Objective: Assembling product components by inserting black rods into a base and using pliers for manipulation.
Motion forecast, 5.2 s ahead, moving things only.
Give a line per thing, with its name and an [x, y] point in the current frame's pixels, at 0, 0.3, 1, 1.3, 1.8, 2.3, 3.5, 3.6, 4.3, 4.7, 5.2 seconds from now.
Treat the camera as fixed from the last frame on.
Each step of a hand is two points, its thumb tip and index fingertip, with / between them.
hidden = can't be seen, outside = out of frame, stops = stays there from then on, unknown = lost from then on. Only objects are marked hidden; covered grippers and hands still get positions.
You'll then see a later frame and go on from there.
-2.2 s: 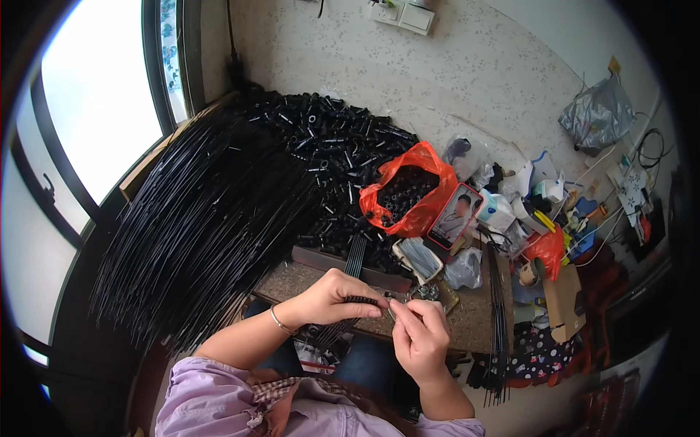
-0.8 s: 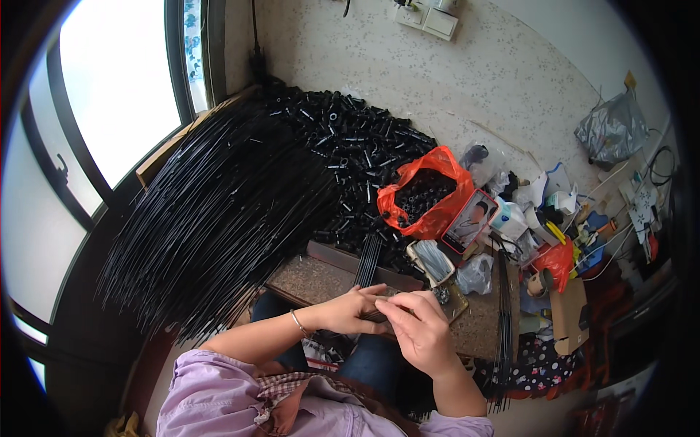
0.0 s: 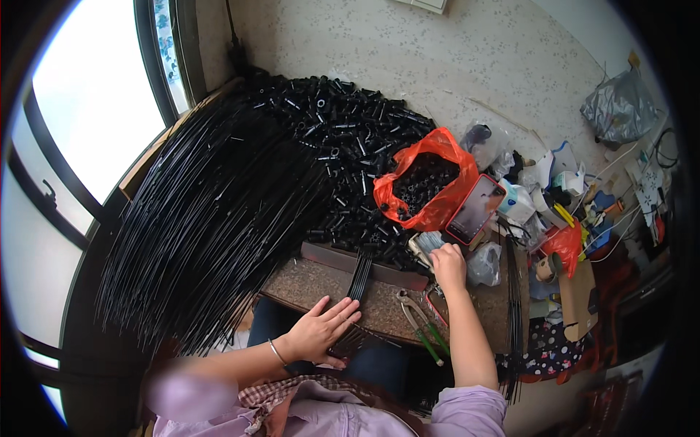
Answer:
bundle of black umbrella ribs: [353, 299] [354, 301] [356, 299] [356, 300] [345, 335] [345, 336] [347, 335] [348, 334] [350, 340] stops
left hand: [345, 364]/[359, 312] [337, 347]/[358, 316] [339, 346]/[362, 313] [338, 351]/[362, 313] [341, 351]/[361, 314] [342, 351]/[361, 314] [339, 349]/[363, 315] [338, 346]/[362, 314] [338, 355]/[359, 321] stops
right hand: [432, 257]/[434, 256] [398, 265]/[390, 267] [404, 256]/[403, 255] [369, 285]/[367, 281] [391, 269]/[389, 265] [390, 270]/[386, 265] [393, 270]/[389, 265] [384, 263]/[383, 250] [421, 259]/[420, 255] [393, 271]/[389, 268] [391, 272]/[387, 267]

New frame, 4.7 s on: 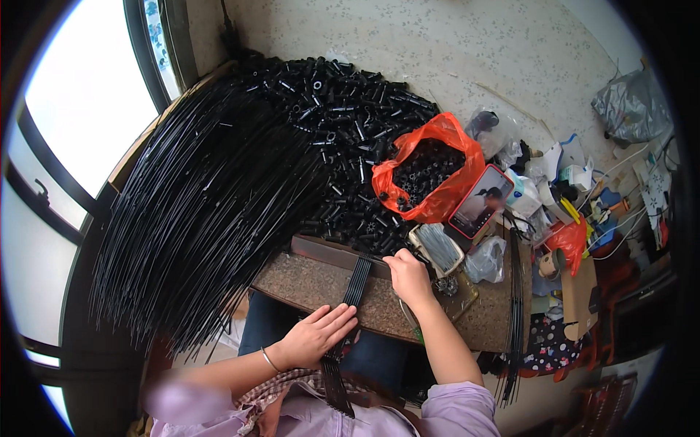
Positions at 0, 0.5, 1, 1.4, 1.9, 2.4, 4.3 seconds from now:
bundle of black umbrella ribs: [342, 338] [341, 340] [340, 341] [341, 341] [340, 342] [348, 342] [343, 363]
left hand: [328, 352]/[356, 319] [327, 353]/[356, 319] [325, 354]/[356, 319] [328, 350]/[356, 319] [327, 351]/[354, 320] [346, 367]/[355, 318] [342, 388]/[379, 370]
right hand: [392, 264]/[387, 260] [390, 264]/[385, 259] [390, 261]/[385, 257] [393, 264]/[386, 261] [393, 259]/[396, 253] [369, 357]/[347, 310] [360, 325]/[350, 315]

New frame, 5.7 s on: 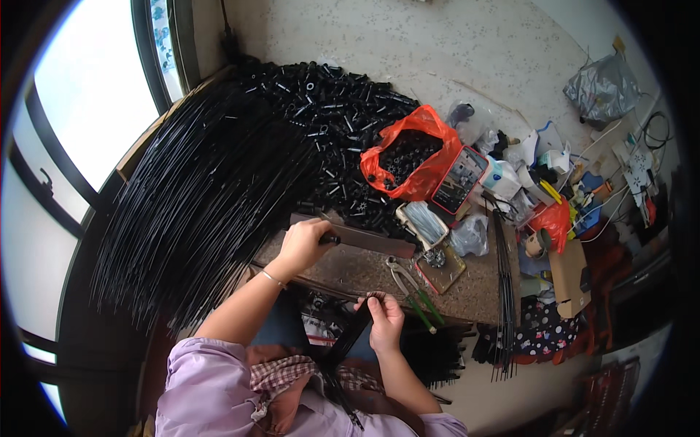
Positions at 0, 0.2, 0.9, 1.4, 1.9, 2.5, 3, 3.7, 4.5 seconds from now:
bundle of black umbrella ribs: [346, 343] [339, 347] [329, 352] [331, 346] [329, 346] [328, 347] stops
black plastic tubular runner: [329, 238] [312, 264] [308, 286] [308, 295] [303, 293] [308, 290] [303, 293] [346, 273] [338, 288]
left hand: [329, 246]/[328, 234] [320, 272]/[318, 261] [330, 296]/[336, 287] [335, 304]/[341, 287] [330, 304]/[328, 292] [328, 305]/[331, 295] [321, 314]/[323, 307] [344, 279]/[351, 270] [339, 290]/[342, 282]
right hand: [372, 298]/[369, 297] [363, 297]/[360, 295] [347, 305]/[353, 299] [350, 301]/[356, 295] [342, 303]/[349, 295] [344, 304]/[329, 303] [338, 314]/[325, 310] [345, 309]/[342, 308] [340, 311]/[338, 313]

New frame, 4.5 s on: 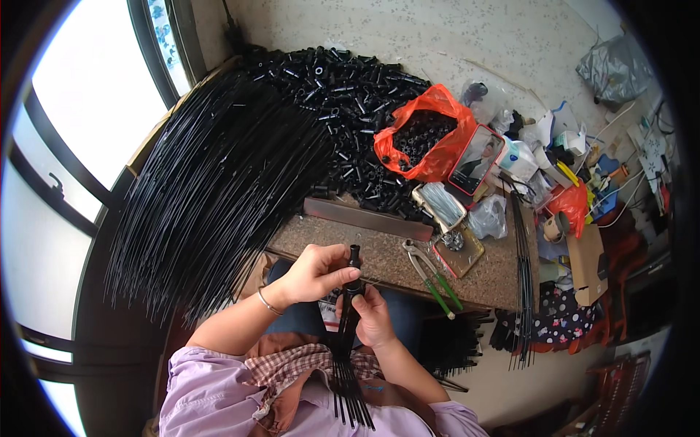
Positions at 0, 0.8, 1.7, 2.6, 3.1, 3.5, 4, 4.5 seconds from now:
bundle of black umbrella ribs: [346, 336] [344, 339] [351, 354] [337, 305] [338, 299] [345, 286] [340, 281] [306, 254]
black plastic tubular runner: [354, 270] [375, 282] [351, 335] [355, 284] [355, 275] [355, 264] [344, 263] [313, 249]
left hand: [356, 272]/[359, 264] [359, 305]/[366, 286] [341, 335]/[339, 327] [349, 307]/[351, 292] [346, 305]/[356, 278] [361, 296]/[360, 280] [354, 292]/[358, 281] [357, 269]/[341, 262]
right hand: [357, 294]/[355, 297] [373, 304]/[364, 283] [354, 338]/[341, 324] [352, 304]/[359, 292] [351, 298]/[357, 286] [353, 292]/[366, 287] [350, 287]/[362, 269] [424, 296]/[434, 275]

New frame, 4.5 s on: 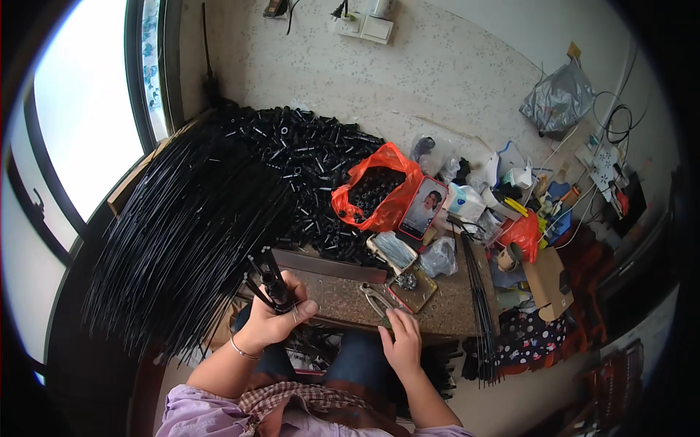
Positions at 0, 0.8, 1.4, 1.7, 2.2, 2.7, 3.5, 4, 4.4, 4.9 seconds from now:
bundle of black umbrella ribs: [273, 295] [296, 276] [282, 271] [308, 271] [304, 272] [298, 272] [287, 273] [283, 276] [286, 272] [273, 266]
green-handled pliers: [382, 308] [371, 316] [348, 329] [346, 335] [359, 327] [347, 343] [353, 320] [371, 307] [347, 346] [336, 334]
black plastic tubular runner: [279, 291] [303, 266] [292, 267] [316, 269] [315, 273] [308, 272] [295, 267] [292, 268] [300, 268] [287, 263]
left hand: [316, 306]/[302, 301] [338, 323]/[310, 244] [323, 317]/[318, 273] [341, 321]/[331, 281] [338, 333]/[329, 285] [334, 318]/[322, 288] [318, 296]/[311, 275] [297, 308]/[302, 291] [300, 297]/[305, 276] [307, 285]/[308, 279]
right hand: [380, 331]/[387, 312] [387, 346]/[392, 339] [352, 375]/[347, 364] [347, 358]/[354, 329] [346, 356]/[354, 330] [353, 368]/[332, 344] [357, 352]/[360, 326] [393, 337]/[396, 330] [379, 359]/[364, 375] [352, 351]/[352, 337]

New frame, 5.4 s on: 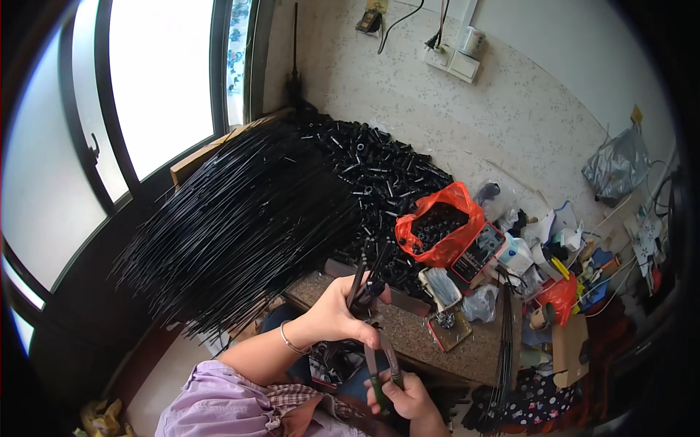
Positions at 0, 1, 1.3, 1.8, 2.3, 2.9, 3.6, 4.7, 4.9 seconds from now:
bundle of black umbrella ribs: [362, 290] [365, 287] [364, 290] [347, 288] [365, 296] [375, 319] [398, 334] [366, 301] [367, 306]
green-handled pliers: [382, 363] [373, 360] [380, 361] [429, 320] [432, 299] [456, 299] [463, 327] [388, 373] [396, 368]
black plastic tubular runner: [373, 292] [375, 286] [375, 293] [352, 286] [370, 298] [382, 322] [411, 334] [378, 302] [381, 307]
left hand: [382, 347]/[383, 300] [391, 339]/[385, 301] [394, 331]/[380, 308] [384, 325]/[379, 293] [392, 331]/[390, 304] [394, 352]/[395, 331] [417, 371]/[419, 331] [393, 343]/[386, 319] [391, 333]/[380, 320]
right hand: [390, 383]/[382, 376] [371, 378]/[375, 361] [376, 387]/[362, 361] [412, 339]/[415, 338] [443, 322]/[446, 312] [455, 321]/[461, 315] [407, 354]/[418, 344] [387, 394]/[369, 374] [395, 387]/[391, 374]

